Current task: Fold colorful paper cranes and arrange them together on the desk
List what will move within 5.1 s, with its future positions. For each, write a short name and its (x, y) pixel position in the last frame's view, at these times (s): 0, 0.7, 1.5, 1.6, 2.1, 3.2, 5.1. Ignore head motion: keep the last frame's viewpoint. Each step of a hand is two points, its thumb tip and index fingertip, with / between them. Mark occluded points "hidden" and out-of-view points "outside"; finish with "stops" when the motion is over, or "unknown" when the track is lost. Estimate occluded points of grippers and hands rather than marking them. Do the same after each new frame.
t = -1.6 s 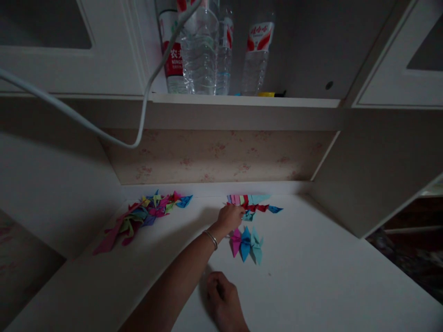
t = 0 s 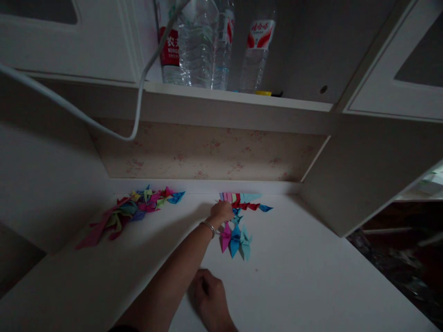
left hand: (233, 214)/(231, 213) (194, 263)/(199, 268) (189, 282)/(190, 293) (189, 282)/(190, 293) (189, 284)/(191, 294) (182, 272)/(185, 273) (179, 266)/(183, 270)

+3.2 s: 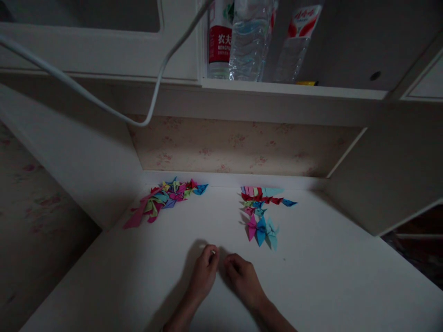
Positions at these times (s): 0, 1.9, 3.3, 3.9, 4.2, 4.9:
blue paper boat: (199, 190) hidden (224, 250) stops

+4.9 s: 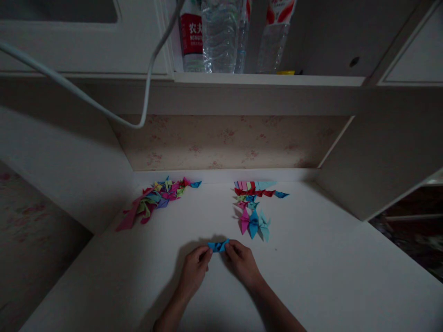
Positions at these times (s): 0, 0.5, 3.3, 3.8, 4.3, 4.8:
blue paper boat: (219, 246) (219, 247) hidden (291, 197) stops

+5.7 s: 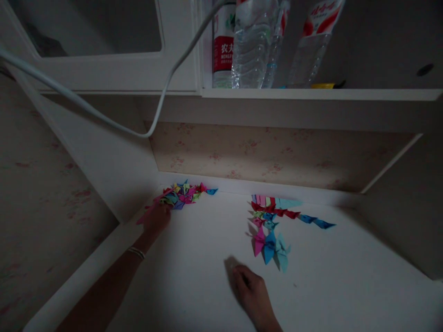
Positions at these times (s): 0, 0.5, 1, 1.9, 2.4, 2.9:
pink paper airplane: (143, 218) (153, 219) (164, 220) (237, 278) (234, 272) (237, 274)
right hand: (235, 271)/(231, 276) (234, 272)/(230, 277) (232, 276)/(229, 281) (249, 267)/(246, 284) stops

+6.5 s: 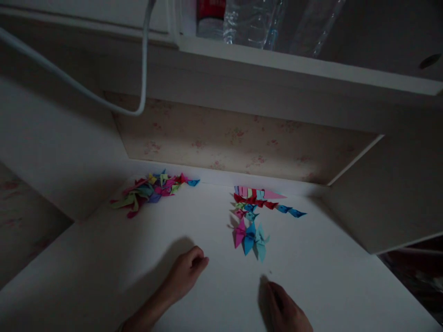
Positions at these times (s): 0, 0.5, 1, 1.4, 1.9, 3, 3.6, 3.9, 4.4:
light green paper crane: hidden hidden hidden hidden hidden (198, 267) (202, 258) (204, 266) (199, 257)
left hand: (209, 259)/(205, 267) (199, 253)/(191, 264) unknown
right hand: (268, 285)/(266, 287) (251, 288)/(248, 289) (170, 246)/(162, 250) (152, 196)/(154, 196) unknown

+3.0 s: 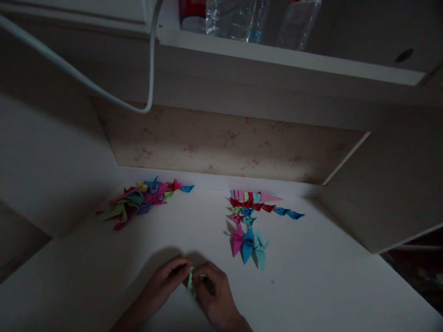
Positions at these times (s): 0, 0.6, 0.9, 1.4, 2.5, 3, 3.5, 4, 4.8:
light green paper crane: (191, 281) (195, 271) (197, 281) (191, 270) (220, 291) (242, 287) (244, 271) (236, 256) (240, 263)
magenta paper crane: (237, 240) (237, 240) (237, 240) (237, 240) (237, 240) (237, 240) (237, 240) (236, 225) (236, 230)
blue paper crane: (248, 243) (248, 243) (248, 243) (248, 243) (248, 243) (248, 243) (250, 233) (247, 224) (246, 230)
light blue paper crane: (260, 249) (260, 249) (260, 249) (260, 249) (260, 249) (260, 249) (261, 236) stops
left hand: (191, 268)/(193, 266) (191, 271)/(194, 258) (196, 292)/(201, 268) (187, 265)/(191, 269) (189, 263)/(191, 264) (191, 265)/(194, 266) stops
right hand: (198, 279)/(190, 282) (201, 270)/(197, 263) (205, 272)/(200, 265) (209, 273)/(202, 264) (226, 285)/(223, 294) (247, 283)/(248, 290) (245, 262)/(246, 271) (239, 251)/(239, 257) (247, 260)/(248, 270)

